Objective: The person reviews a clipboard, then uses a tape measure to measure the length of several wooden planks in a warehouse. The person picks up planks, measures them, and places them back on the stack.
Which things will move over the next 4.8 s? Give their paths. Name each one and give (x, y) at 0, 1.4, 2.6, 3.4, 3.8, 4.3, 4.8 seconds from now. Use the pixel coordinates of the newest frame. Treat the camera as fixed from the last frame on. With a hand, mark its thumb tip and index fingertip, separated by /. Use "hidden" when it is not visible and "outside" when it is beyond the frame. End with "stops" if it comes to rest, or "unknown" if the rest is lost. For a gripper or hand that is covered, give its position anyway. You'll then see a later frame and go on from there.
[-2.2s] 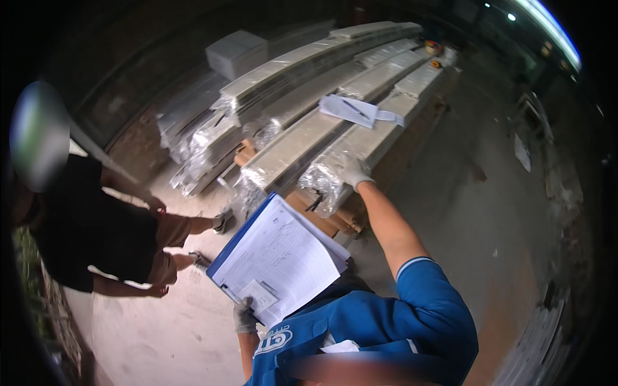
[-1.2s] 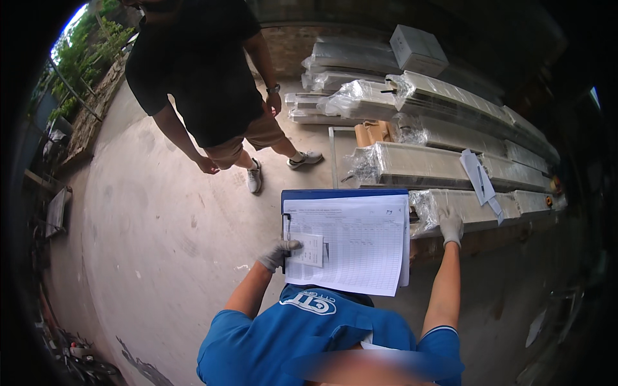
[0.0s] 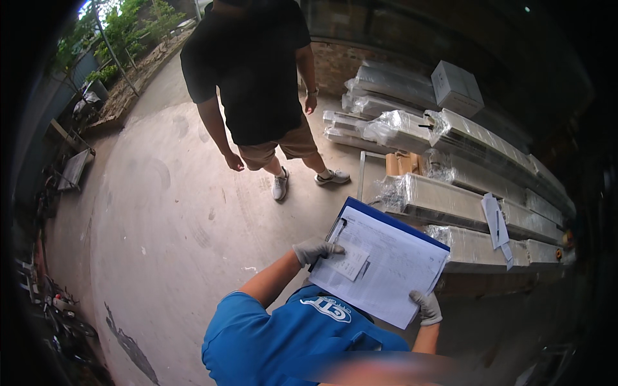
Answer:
blue clipboard with papers: (380, 261) (463, 262) (464, 271) (467, 279) (465, 312) (478, 351) (496, 344)
left hand: (343, 251)/(346, 249) (295, 279)/(300, 276) (302, 270)/(300, 274) (297, 277)/(299, 276) (322, 277)/(322, 276) (442, 308)/(436, 308) (506, 311)/(500, 310)
right hand: (413, 296)/(414, 275) (465, 305)/(460, 296) (462, 308)/(457, 302) (463, 314)/(457, 310) (456, 343)/(452, 339) (464, 377)/(464, 369) (482, 372)/(485, 363)

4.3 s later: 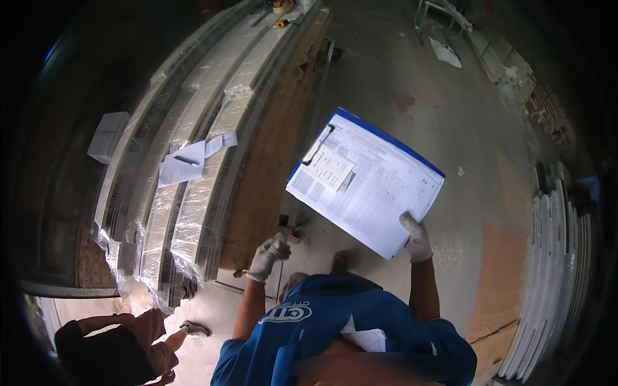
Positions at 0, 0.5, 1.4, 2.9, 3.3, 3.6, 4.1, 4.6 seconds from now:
blue clipboard with papers: (365, 181) (361, 138) (379, 86) (326, 51) (322, 54) (320, 54) stops
left hand: (277, 242)/(285, 240) (287, 145)/(303, 139) (355, 103)/(354, 103) (310, 71)/(310, 70) (305, 74)/(305, 74) (302, 74)/(302, 75) stops
right hand: (401, 215)/(396, 201) (409, 174)/(402, 156) (418, 109)/(409, 105) (368, 62)/(366, 62) (364, 65)/(360, 63) (359, 63)/(356, 63) (356, 66)/(354, 66) (356, 67)/(354, 68)

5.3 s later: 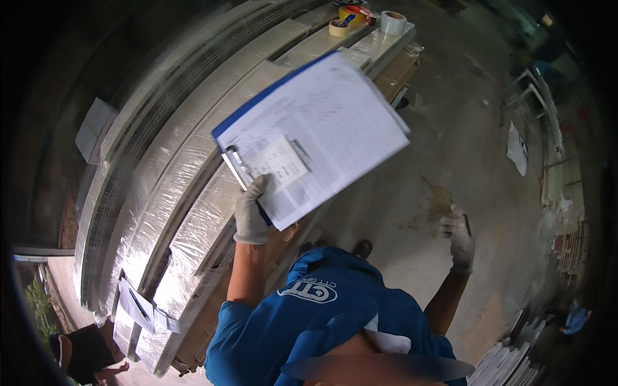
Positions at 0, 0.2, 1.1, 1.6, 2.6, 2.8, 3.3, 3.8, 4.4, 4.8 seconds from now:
blue clipboard with papers: (311, 137) (261, 132) (252, 133) (297, 101) (297, 101) (297, 101) (297, 101) hidden hidden hidden
yellow and black tape measure: (312, 82) (312, 82) (312, 82) (312, 82) (312, 82) (312, 82) (312, 82) (393, 185) (496, 188) (532, 219)
left hand: (263, 178)/(267, 172) (233, 175)/(239, 168) (299, 147)/(296, 140) (293, 88)/(286, 80) (304, 89)/(291, 76) (325, 88)/(317, 80) (395, 152)/(394, 141) (388, 200)/(383, 190) (472, 205)/(470, 207) (500, 223)/(496, 223)
right hand: (465, 216)/(454, 206) (449, 211)/(440, 203) (435, 208)/(428, 202) (487, 237)/(481, 237) (500, 229)/(496, 233) (487, 219)/(483, 224) (480, 228)/(478, 231) (462, 265)/(460, 269) (471, 208)/(476, 199) (503, 229)/(502, 223)

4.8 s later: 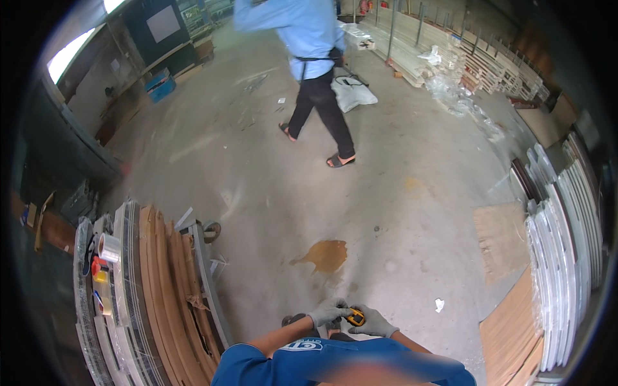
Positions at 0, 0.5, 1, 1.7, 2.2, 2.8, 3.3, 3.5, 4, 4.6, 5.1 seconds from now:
yellow and black tape measure: (354, 317) (394, 232) (477, 198) (494, 139) (510, 101) (528, 91) (545, 101) (546, 100) (554, 99) (558, 102) (558, 95)
left hand: (349, 312)/(347, 313) (354, 193)/(355, 195) (366, 86)/(366, 89) (454, 95)/(449, 100) (501, 90)/(500, 92) (506, 66)/(506, 67) (523, 75)/(523, 77) (532, 83)/(532, 85) (532, 69)/(532, 70) (544, 84)/(544, 86) (547, 79)/(547, 81)
right hand: (348, 330)/(352, 309) (383, 249)/(383, 240) (455, 228)/(453, 236) (492, 137)/(490, 143) (507, 103)/(506, 108) (524, 97)/(524, 100) (541, 109)/(541, 111) (543, 104)/(543, 106) (550, 111)/(550, 113) (556, 109)/(556, 109) (556, 104)/(556, 105)

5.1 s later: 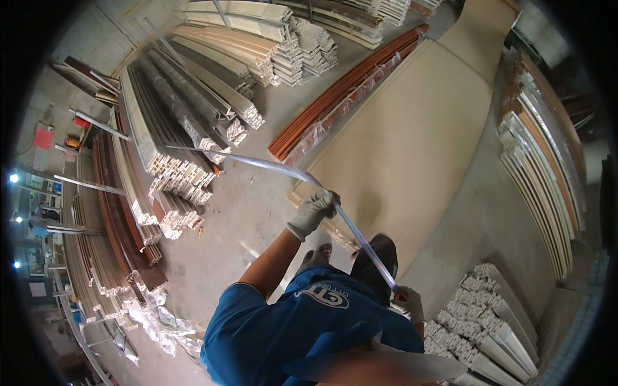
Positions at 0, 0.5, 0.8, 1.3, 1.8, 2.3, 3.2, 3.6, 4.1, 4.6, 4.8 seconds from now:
yellow and black tape measure: (400, 295) (494, 207) (509, 160) (443, 83) (463, 58) (462, 42) (466, 32) (470, 28) (459, 18) (454, 13) (452, 12)
left hand: (328, 196)/(337, 198) (338, 95)/(344, 96) (364, 73)/(367, 73) (426, 56)/(426, 62) (447, 37)/(448, 40) (445, 27)/(448, 32) (435, 10)/(438, 14) (445, 11)/(447, 14) (441, 6)/(442, 8) stops
right hand: (391, 302)/(397, 293) (479, 239)/(480, 233) (498, 194)/(497, 188) (498, 132)/(495, 136) (506, 93)/(503, 94) (484, 56)/(482, 57) (493, 54)/(492, 55) (488, 43)/(487, 44) (479, 30)/(479, 32) (476, 24)/(476, 26) (474, 21)/(473, 23)

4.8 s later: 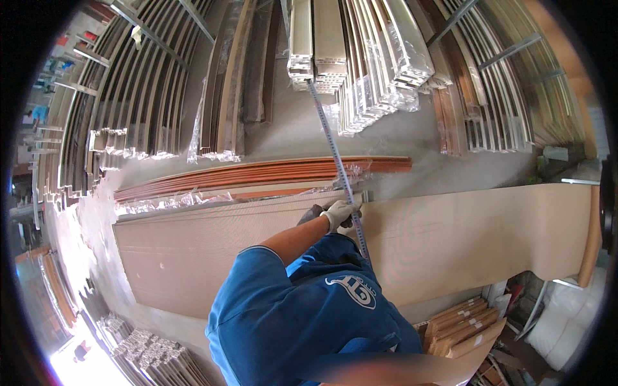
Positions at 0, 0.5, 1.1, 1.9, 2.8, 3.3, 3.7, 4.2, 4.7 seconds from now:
yellow and black tape measure: (363, 245) (386, 308) (429, 318) (492, 259) (522, 258) (533, 214) (539, 198) (544, 186) (549, 183)
left hand: (360, 203)/(359, 214) (315, 111)/(321, 130) (463, 194)/(455, 207) (517, 156)/(513, 164) (534, 201)/(530, 205) (537, 178)/(535, 182) (540, 165)/(538, 169) (541, 157)/(540, 161) (545, 158)/(541, 161)
right hand: (377, 304)/(380, 298) (369, 312)/(374, 306) (399, 318)/(402, 313) (461, 292)/(461, 289) (505, 266)/(505, 264) (527, 240)/(525, 240) (538, 225)/(535, 225) (548, 215)/(546, 214) (553, 202)/(551, 200)

